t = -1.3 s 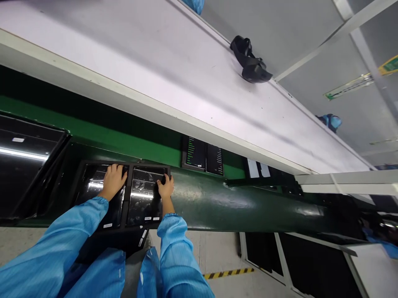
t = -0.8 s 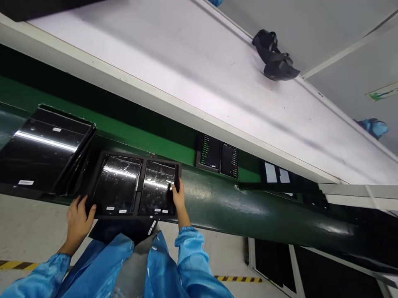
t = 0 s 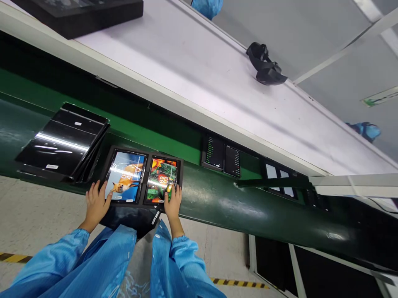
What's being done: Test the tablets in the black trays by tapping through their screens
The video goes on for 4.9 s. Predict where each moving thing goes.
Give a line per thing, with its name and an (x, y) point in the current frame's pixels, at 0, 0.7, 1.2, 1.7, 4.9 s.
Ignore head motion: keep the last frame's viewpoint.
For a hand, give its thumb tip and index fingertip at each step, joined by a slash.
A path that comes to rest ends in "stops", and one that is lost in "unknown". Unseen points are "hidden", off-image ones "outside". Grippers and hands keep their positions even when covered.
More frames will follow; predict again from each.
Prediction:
black foam tray with two tablets: (143, 180) (144, 179) (144, 178) (143, 178) (191, 190)
left hand: (110, 193)/(107, 182) (109, 191)/(110, 182) (106, 193)/(96, 184) (109, 193)/(96, 184) (153, 198)/(142, 188)
right hand: (168, 193)/(172, 184) (172, 195)/(172, 190) (173, 192)/(183, 187) (172, 198)/(181, 186) (207, 174)/(209, 174)

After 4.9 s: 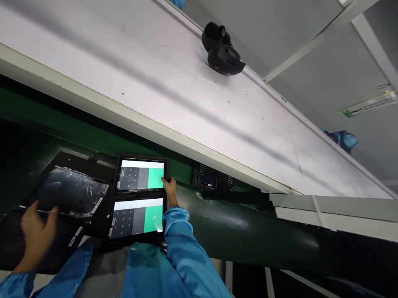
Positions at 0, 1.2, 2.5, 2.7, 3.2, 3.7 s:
left hand: (56, 210)/(40, 197) (112, 232)/(116, 220) (106, 236)/(99, 220) (103, 239)/(97, 222) (115, 206)/(112, 192) (113, 202)/(113, 189)
right hand: (162, 179)/(167, 178) (158, 217)/(164, 205) (158, 214)/(163, 205) (157, 217)/(164, 205) (165, 192)/(168, 188) unknown

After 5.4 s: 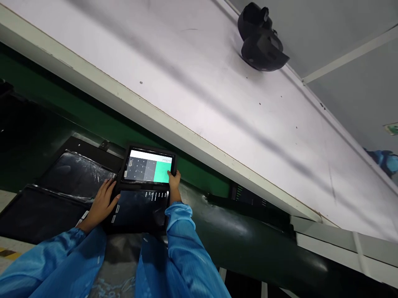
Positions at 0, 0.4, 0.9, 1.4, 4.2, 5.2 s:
black foam tray with two tablets: (144, 187) (144, 190) (143, 191) (142, 191) (147, 155) (147, 155)
flat dark tray with two film-covered tablets: (61, 195) (61, 195) (61, 195) (61, 195) (80, 180) (86, 184)
left hand: (118, 195)/(115, 181) (113, 207)/(113, 193) (108, 212)/(108, 203) (111, 208)/(111, 201) (32, 193)/(25, 188) (59, 169)/(58, 166)
right hand: (170, 171)/(174, 167) (170, 190)/(172, 186) (162, 202)/(169, 194) (167, 175)/(173, 172) (175, 158)/(192, 155) (97, 150)/(100, 143)

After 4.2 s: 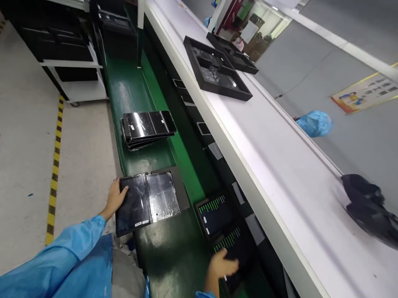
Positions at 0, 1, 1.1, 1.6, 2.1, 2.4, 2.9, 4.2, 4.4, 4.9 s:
left hand: (128, 187)/(125, 179) (144, 180)/(144, 178) (144, 180)/(144, 178) (144, 180)/(143, 178) (144, 182)/(147, 178) (152, 178)/(150, 177) (113, 207)/(122, 200) (119, 183)/(123, 177) (121, 173)/(121, 176) (121, 174)/(121, 178)
right hand: (224, 246)/(239, 257) (169, 184)/(173, 180) (168, 185)/(172, 180) (167, 181)/(170, 178) (168, 183)/(171, 179) (168, 182)/(171, 178) (167, 200)/(170, 195) (144, 195)/(150, 191) (147, 185)/(152, 181) (158, 209)/(163, 214)

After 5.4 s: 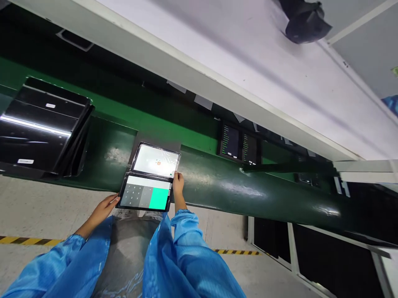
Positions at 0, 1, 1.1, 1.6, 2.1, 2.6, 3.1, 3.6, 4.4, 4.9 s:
left hand: (119, 198)/(120, 195) (135, 157)/(132, 153) (135, 157)/(132, 153) (147, 156)/(133, 151) (132, 152)/(131, 152) (127, 169)/(127, 166) (125, 186)/(122, 180) (126, 187)/(122, 179) (127, 186)/(122, 178) (124, 183)/(122, 179)
right hand: (177, 172)/(175, 174) (172, 171)/(176, 164) (173, 169)/(176, 165) (173, 170)/(176, 165) (172, 170)/(176, 164) (173, 168)/(176, 164) (165, 201)/(171, 190) (163, 201)/(171, 188) stops

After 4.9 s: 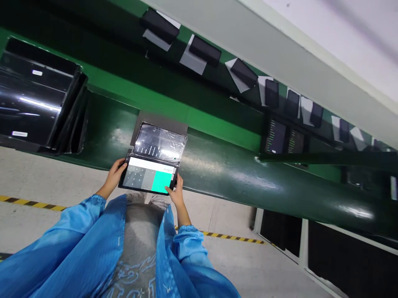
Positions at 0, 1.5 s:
left hand: (126, 164)/(126, 160) (135, 148)/(132, 146)
right hand: (166, 185)/(176, 173) (131, 194)/(132, 187)

